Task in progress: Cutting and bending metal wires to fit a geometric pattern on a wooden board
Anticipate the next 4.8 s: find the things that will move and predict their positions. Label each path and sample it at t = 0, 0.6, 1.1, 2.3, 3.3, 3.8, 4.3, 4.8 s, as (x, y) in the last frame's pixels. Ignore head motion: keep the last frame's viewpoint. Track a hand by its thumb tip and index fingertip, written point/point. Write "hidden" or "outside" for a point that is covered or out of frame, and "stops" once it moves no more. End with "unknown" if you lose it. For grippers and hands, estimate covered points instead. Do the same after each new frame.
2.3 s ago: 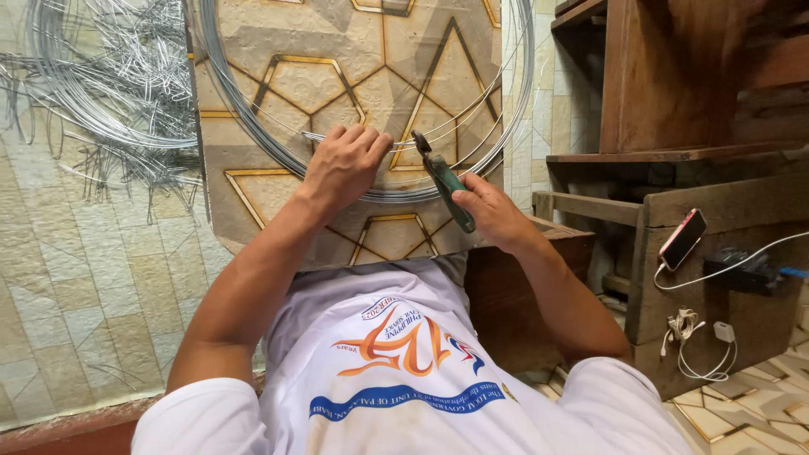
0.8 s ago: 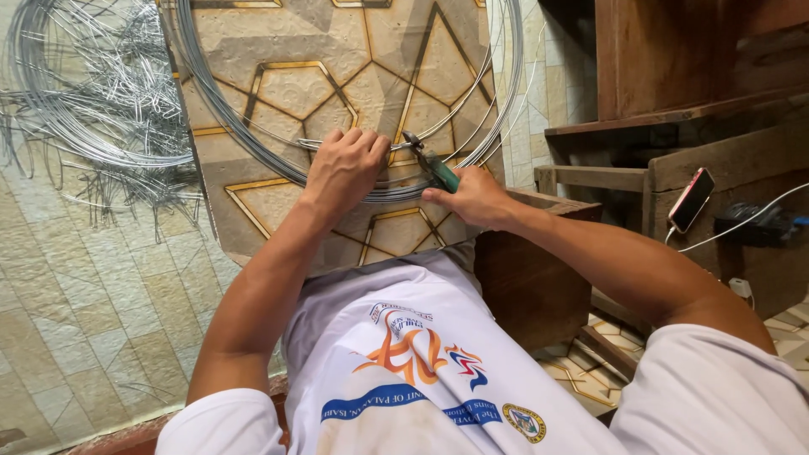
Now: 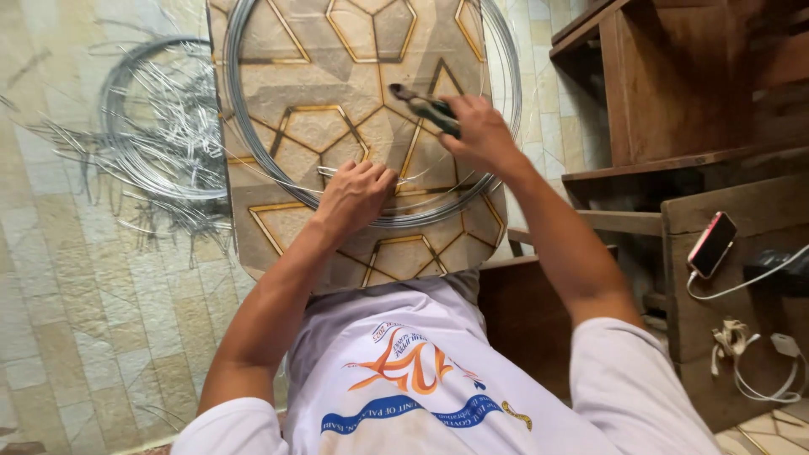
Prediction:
green-handled cutting pliers: (430, 110) (407, 94) stops
short cut wire strands: hidden hidden (366, 157) (332, 141) (333, 144) (318, 126) hidden hidden
small bundle of short wire pieces: (341, 173) (412, 134) (430, 131) (410, 124) (423, 147) (418, 155) (392, 148) (391, 150)
left hand: (388, 188)/(385, 186) (405, 146)/(408, 132) (368, 163)/(377, 157) (330, 129)/(332, 120) (321, 125)/(332, 123) (312, 109)/(319, 99) (231, 126)/(215, 109) (365, 185)/(359, 178)
right hand: (441, 139)/(439, 100) (422, 144)/(426, 123) (460, 121)/(459, 125) (450, 147)/(449, 146) (448, 150)/(445, 151) (445, 152)/(442, 152) (442, 153)/(439, 151) (456, 149)/(459, 143)

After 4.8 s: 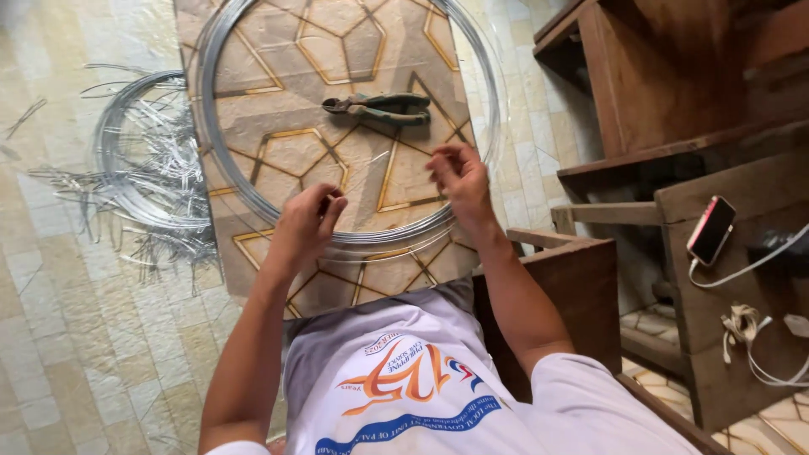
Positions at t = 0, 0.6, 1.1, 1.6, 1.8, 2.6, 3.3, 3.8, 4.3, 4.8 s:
large coil of silver wire: (344, 107) (344, 100) (347, 102) (360, 106) (357, 109) (362, 131) (349, 137) (347, 126) stops
small bundle of short wire pieces: (369, 164) (353, 226) (354, 248) (353, 249) (318, 241) (223, 157) (233, 55) (269, 34) (170, 154) (205, 111)
left hand: (345, 201)/(339, 194) (346, 237)/(342, 216) (348, 257)/(354, 232) (340, 244)/(338, 241) (310, 240)/(309, 237) (200, 158)/(214, 144) (210, 65)/(215, 56) (221, 56)/(245, 39) (179, 188)/(190, 183) (220, 172)/(198, 148)
right hand: (433, 158)/(436, 151) (499, 19)/(506, 16) (543, 83)/(513, 114) (505, 95)/(497, 98) (494, 120)/(494, 124) (450, 240)/(442, 245) (347, 273)/(327, 293) (285, 334)/(267, 344) (468, 259)/(460, 184) (431, 236)/(430, 225)

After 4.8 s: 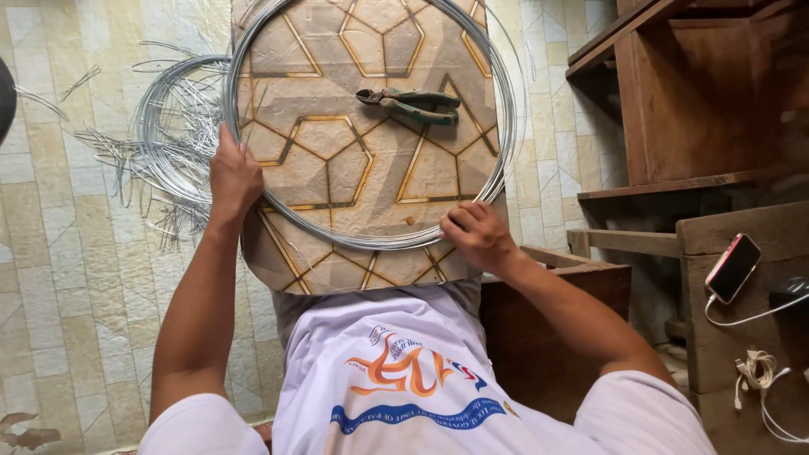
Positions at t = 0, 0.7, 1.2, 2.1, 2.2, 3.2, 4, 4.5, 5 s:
large coil of silver wire: (369, 114) (383, 126) (376, 129) stops
small bundle of short wire pieces: (241, 87) (286, 46) (328, 122) (362, 156) (361, 156) (356, 157) (363, 159) (340, 147) (340, 162)
left hand: (246, 147)/(230, 122) (245, 83)/(250, 36) (333, 131)/(324, 119) (344, 146)/(347, 133) (342, 146)/(346, 132) (328, 145)/(332, 138) (368, 167)/(366, 149) (303, 136)/(314, 125) (349, 153)/(356, 147)
right hand: (440, 232)/(441, 222) (353, 265)/(359, 248) (362, 226)/(368, 221) (390, 175)/(394, 171) (387, 174)/(392, 171) (387, 175)/(387, 168) (399, 173)/(395, 174) (388, 181)/(393, 153) (361, 168)/(364, 157)

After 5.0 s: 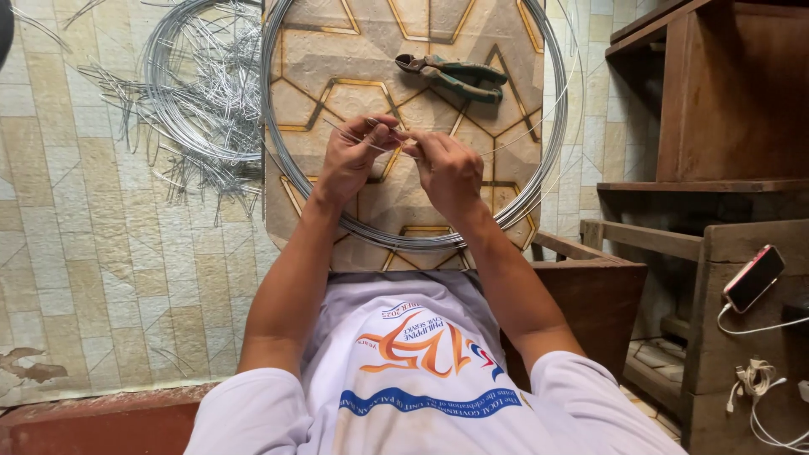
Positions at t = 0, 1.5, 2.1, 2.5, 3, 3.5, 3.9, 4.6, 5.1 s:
small bundle of short wire pieces: (377, 135) (393, 130) (395, 134) (391, 134) (389, 130) (377, 126) (382, 130) (386, 137) (389, 140)
left hand: (387, 127)/(394, 120) (365, 116)/(373, 104) (370, 117)/(382, 108) (364, 116)/(374, 110) (381, 121)/(389, 116) (417, 146)/(412, 136) (410, 142)/(405, 135) (413, 152)/(413, 145) (414, 151)/(417, 150)
right hand: (401, 145)/(405, 134) (434, 154)/(441, 151) (428, 155)/(438, 153) (427, 161)/(423, 154) (423, 159)/(423, 159) (420, 155)/(417, 152) (436, 159)/(431, 149) (439, 159)/(434, 159) (437, 158)/(432, 158)

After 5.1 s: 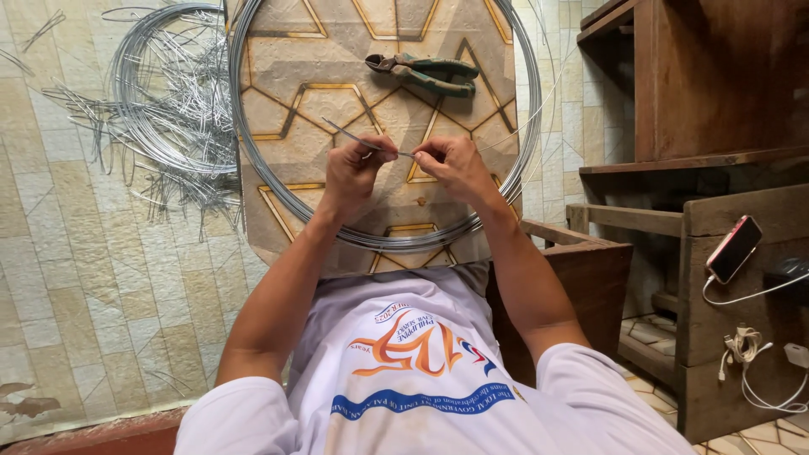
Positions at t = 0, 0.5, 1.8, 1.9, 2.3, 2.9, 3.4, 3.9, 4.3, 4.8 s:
small bundle of short wire pieces: (367, 143) (426, 177) (379, 124) stops
left hand: (392, 152)/(395, 151) (414, 174)/(425, 170) (412, 170)/(416, 168) (414, 172)/(419, 167) (418, 179)/(415, 175) (419, 184)/(412, 185) stops
right hand: (416, 157)/(412, 157) (415, 158)/(410, 159) (418, 170)/(420, 157) (428, 166)/(426, 149) (403, 172)/(434, 163) (416, 170)/(433, 166) (421, 170)/(432, 170) (423, 169)/(428, 174) stops

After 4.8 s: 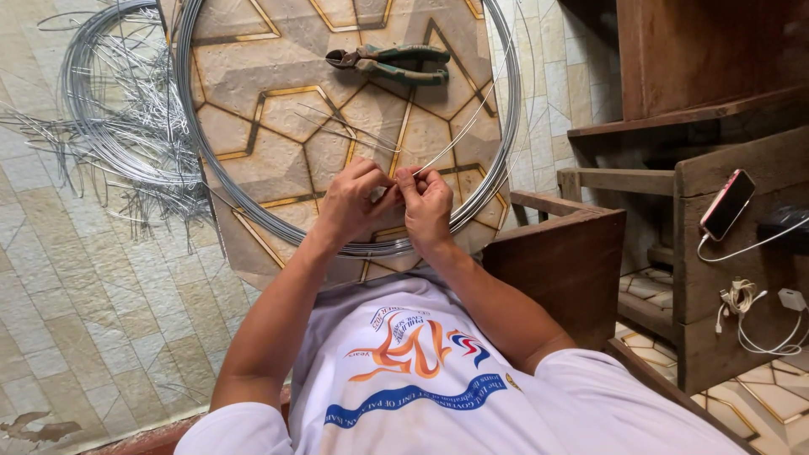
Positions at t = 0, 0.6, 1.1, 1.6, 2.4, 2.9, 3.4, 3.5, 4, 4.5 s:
green-handled cutting pliers: (389, 63) (389, 63) (389, 63) (389, 63) (389, 63) (389, 63) (383, 68) (392, 84) (439, 252) (441, 231)
large coil of silver wire: (348, 99) (350, 100) (350, 95) (354, 101) (378, 83) (351, 101) (351, 103) (349, 103) (364, 95) (362, 98)
left hand: (397, 186)/(389, 189) (399, 187)/(390, 186) (443, 146)/(441, 143) (429, 193)/(429, 197) (349, 197)/(345, 208) (355, 201)/(352, 202) (369, 199)/(372, 193) (367, 200)/(373, 193) (387, 189)/(394, 185) (389, 195)/(393, 188)
right hand: (401, 170)/(405, 174) (401, 170)/(404, 174) (405, 205)/(410, 190) outside/(520, 27) (531, 139)/(519, 144) (517, 161)/(531, 163) (404, 99)/(409, 78) (410, 105)/(418, 105) (451, 255)/(435, 267) (442, 235)/(444, 259)

